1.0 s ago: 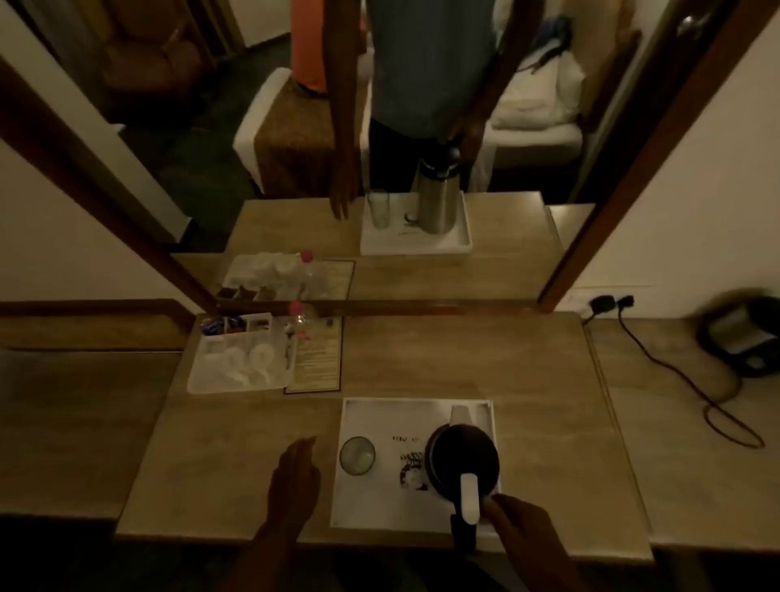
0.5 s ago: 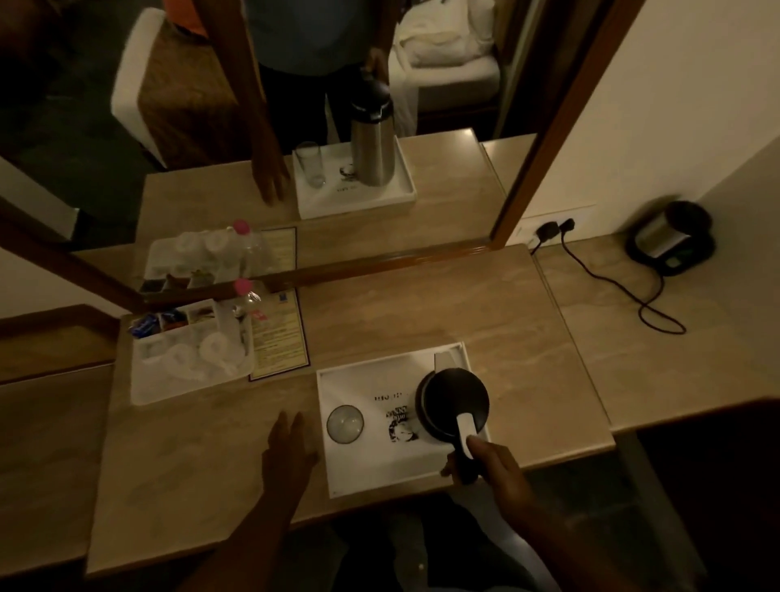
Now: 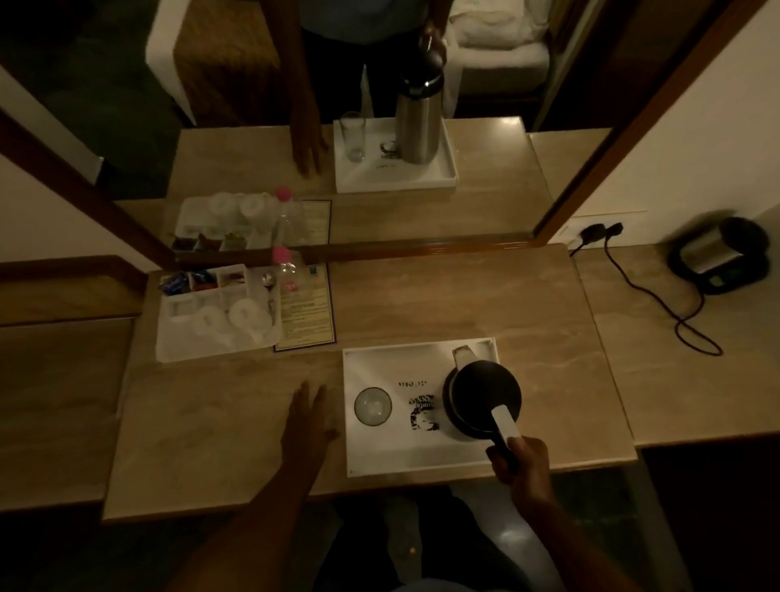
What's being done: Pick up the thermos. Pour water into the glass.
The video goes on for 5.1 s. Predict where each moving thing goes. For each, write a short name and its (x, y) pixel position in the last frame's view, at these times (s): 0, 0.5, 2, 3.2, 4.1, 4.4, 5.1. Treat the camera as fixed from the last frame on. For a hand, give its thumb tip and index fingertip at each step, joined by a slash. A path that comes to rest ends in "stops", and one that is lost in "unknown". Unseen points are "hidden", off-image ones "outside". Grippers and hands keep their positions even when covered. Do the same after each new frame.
steel thermos with black lid: (481, 400) (439, 428) (431, 445) (439, 440) stops
right hand: (504, 435)/(499, 472) (479, 435)/(496, 480) (430, 421)/(460, 459) (432, 409)/(459, 448) (424, 407)/(450, 442) stops

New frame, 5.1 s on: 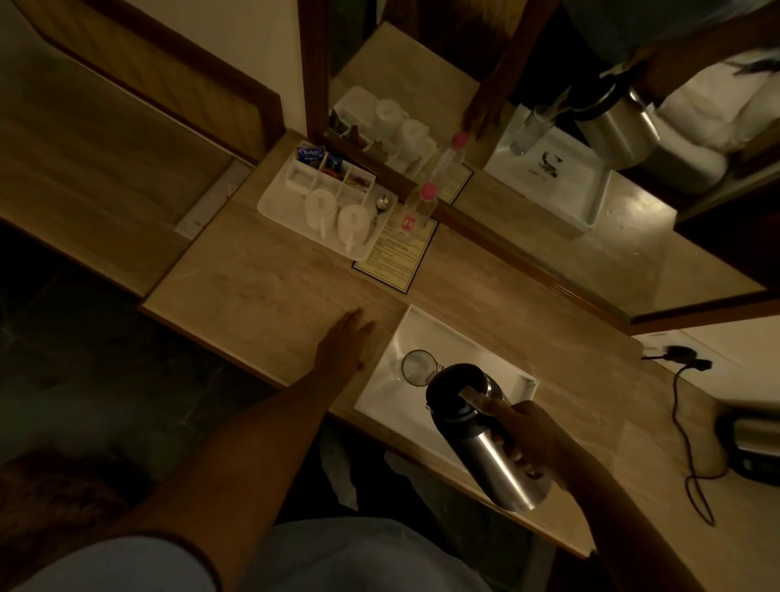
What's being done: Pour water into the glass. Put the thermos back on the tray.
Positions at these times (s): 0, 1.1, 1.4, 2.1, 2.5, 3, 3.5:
steel thermos with black lid: (485, 435) (482, 431) (479, 430) (468, 423) (471, 411) (513, 412) (533, 432)
right hand: (483, 396)/(495, 442) (484, 395)/(492, 440) (480, 390)/(496, 441) (491, 412)/(486, 459) (504, 425)/(498, 467) (544, 459)/(522, 464) (542, 478)/(520, 476)

